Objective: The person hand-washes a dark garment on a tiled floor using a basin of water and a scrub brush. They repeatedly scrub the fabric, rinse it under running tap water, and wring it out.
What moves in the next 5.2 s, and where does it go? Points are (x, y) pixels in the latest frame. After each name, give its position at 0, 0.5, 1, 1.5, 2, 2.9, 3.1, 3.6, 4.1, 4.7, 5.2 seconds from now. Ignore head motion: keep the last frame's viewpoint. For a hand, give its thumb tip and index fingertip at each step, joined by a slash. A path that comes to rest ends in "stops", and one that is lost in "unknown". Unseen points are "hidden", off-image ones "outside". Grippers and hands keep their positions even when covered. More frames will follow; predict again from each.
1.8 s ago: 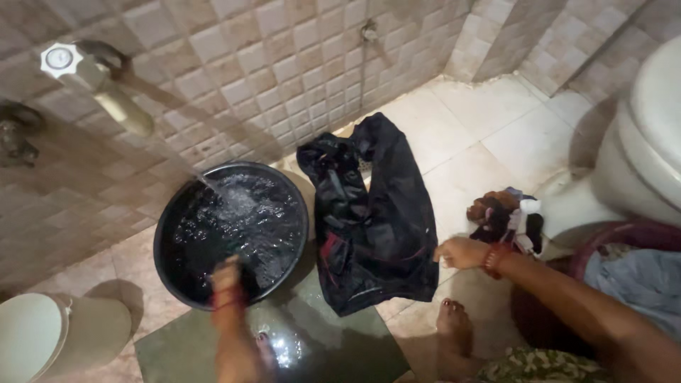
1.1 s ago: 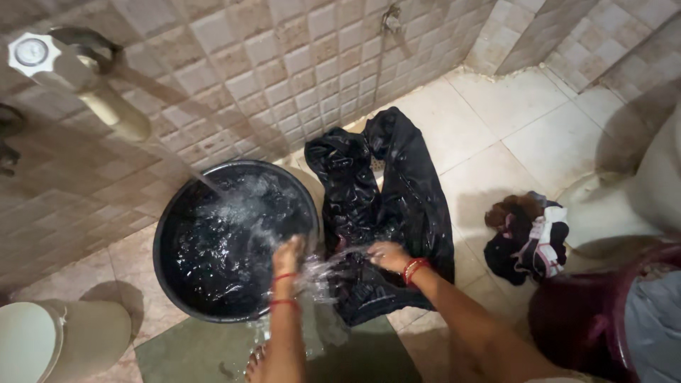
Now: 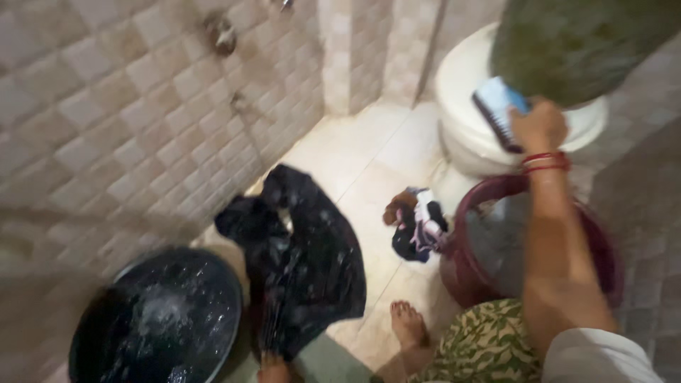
black trousers with red stripes: (300, 261) (300, 261) (300, 261) (289, 277) (293, 271) (291, 275) (287, 279) (288, 279) (288, 277) (280, 273) (281, 271)
blue soap bar: (517, 101) (386, 193) (275, 271) (249, 318) (267, 333) (289, 345) (280, 256) (311, 258) (327, 272) (310, 233) (315, 240)
left hand: (282, 336)/(279, 321) (236, 365)/(233, 364) (267, 332)/(260, 327) outside/(321, 368) outside/(319, 366) outside/(320, 367) outside/(319, 367) (327, 370)/(323, 359) (295, 370)/(280, 349) (275, 368)/(260, 348) (276, 364)/(261, 343)

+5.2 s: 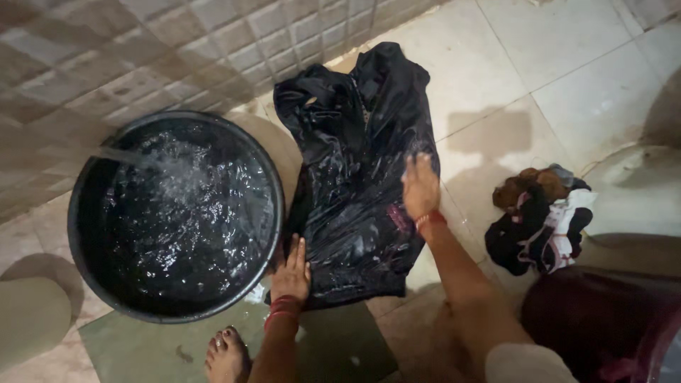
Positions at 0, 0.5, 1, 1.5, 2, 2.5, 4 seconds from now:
black trousers with red stripes: (359, 183) (360, 184) (365, 186) (363, 187) (364, 190) (371, 210) (365, 205)
blue soap bar: (416, 167) (404, 174) (376, 178) (366, 184) (407, 154) (325, 202) hidden
left hand: (308, 264)/(301, 238) (311, 264)/(304, 238) (312, 264)/(304, 239) (315, 270)/(311, 252) (374, 270)/(367, 256) (356, 313)/(352, 308) (378, 259)/(376, 254)
right hand: (398, 183)/(399, 169) (392, 188)/(392, 174) (375, 189)/(368, 177) (362, 197)/(359, 188) (400, 159)/(402, 149) (327, 214)/(322, 202) (378, 187)/(375, 179)

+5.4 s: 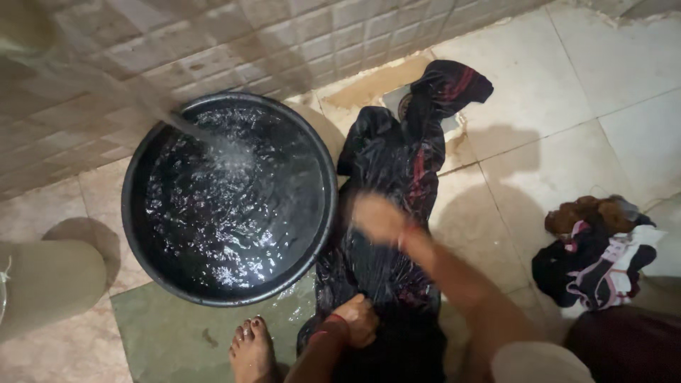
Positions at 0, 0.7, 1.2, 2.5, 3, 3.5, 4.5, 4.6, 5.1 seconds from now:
black trousers with red stripes: (385, 234) (384, 230) (391, 229) (388, 248) (387, 245) (384, 247) (377, 254) (380, 256) (389, 245)
blue soap bar: hidden (399, 178) (417, 200) (358, 233) (385, 222) (415, 190) (461, 148) (473, 145) (528, 136)
left hand: (373, 335)/(368, 325) (388, 289)/(377, 286) (313, 205)/(316, 201) (370, 310)/(365, 300) (374, 305)/(368, 297) (411, 261)/(411, 255) (386, 314)/(381, 307) (387, 314)/(381, 309) (357, 324)/(358, 309)
right hand: (363, 213)/(356, 208) (398, 194)/(388, 176) (406, 219)/(400, 200) (372, 235)/(363, 230) (391, 238)/(384, 230) (412, 203)/(404, 189) (455, 146)/(456, 142) (467, 140)/(469, 141) (522, 99)/(521, 104)

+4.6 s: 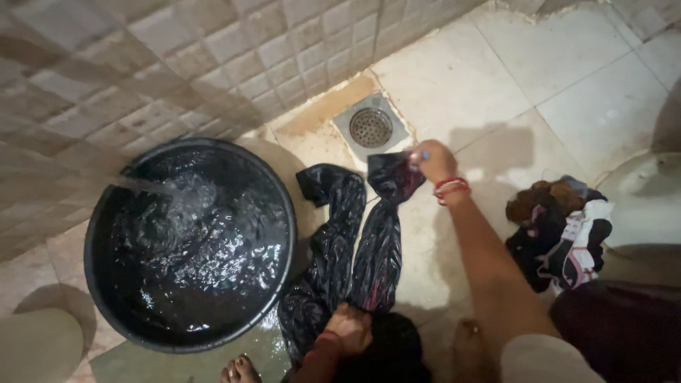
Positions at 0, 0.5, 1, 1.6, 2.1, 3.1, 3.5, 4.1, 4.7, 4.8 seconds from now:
black trousers with red stripes: (353, 274) (354, 263) (360, 250) (356, 255) (357, 254) (369, 251) (369, 255) (363, 262) stops
blue soap bar: (424, 155) (467, 140) (379, 259) (361, 269) (353, 266) (401, 167) (411, 169) (408, 158) (397, 164) (402, 167)
left hand: (369, 332)/(363, 327) (333, 347)/(333, 332) (362, 312)/(360, 308) (361, 322)/(356, 318) (363, 321)/(356, 315) (346, 215)/(335, 206) (363, 287)/(364, 285) (361, 294)/(360, 289) stops
right hand: (418, 151)/(419, 151) (455, 108)/(455, 112) (360, 270)/(351, 248) (369, 261)/(361, 253) (363, 256)/(349, 245) (392, 180)/(396, 161) (404, 178)/(405, 165) (401, 160)/(403, 152) (386, 168)/(394, 158) (387, 169)/(397, 162)

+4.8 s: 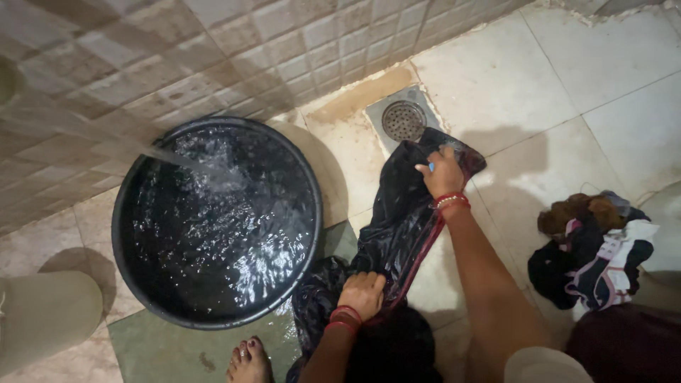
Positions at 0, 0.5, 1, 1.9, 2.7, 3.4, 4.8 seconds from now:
black trousers with red stripes: (385, 259) (385, 257) (393, 241) (378, 246) (378, 245) (385, 263) (376, 286)
blue soap bar: (434, 165) (456, 169) (447, 129) (352, 262) (425, 159) (408, 155) (509, 224)
left hand: (381, 290)/(378, 286) (379, 289)/(376, 288) (362, 223)/(354, 215) (361, 310)/(360, 298) (367, 299)/(373, 280) (369, 312)/(363, 303) (385, 272)/(378, 236)
right hand: (419, 166)/(430, 159) (445, 186)/(453, 173) (444, 91)/(451, 78) (357, 241)/(351, 233) (416, 170)/(413, 162) (395, 170)/(387, 159) (388, 261)/(378, 237)

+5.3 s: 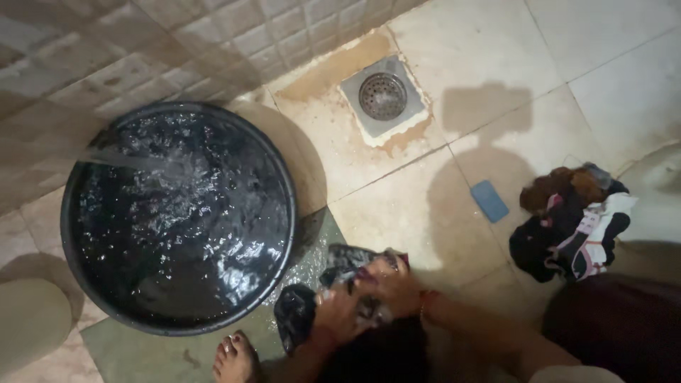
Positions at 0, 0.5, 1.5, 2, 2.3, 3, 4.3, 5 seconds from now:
black trousers with red stripes: (351, 303) (354, 305) (378, 248) (377, 181) (366, 177) (361, 167) (356, 170) (362, 149)
blue soap bar: (490, 201) (490, 201) (490, 201) (490, 201) (490, 201) (487, 198) (343, 179) (350, 155)
left hand: (373, 320)/(354, 282) (369, 271)/(354, 266) (343, 253)/(356, 225) (306, 293)/(305, 286) (239, 262)/(221, 261) (349, 285)/(355, 264) (355, 315)/(350, 290) (358, 269)/(363, 235)
right hand: (369, 300)/(356, 269) (366, 297)/(363, 258) (410, 245)/(394, 220) (424, 270)/(419, 265) (441, 253)/(435, 241) (474, 212)/(473, 186) (346, 194)/(337, 185) (356, 173)/(343, 159)

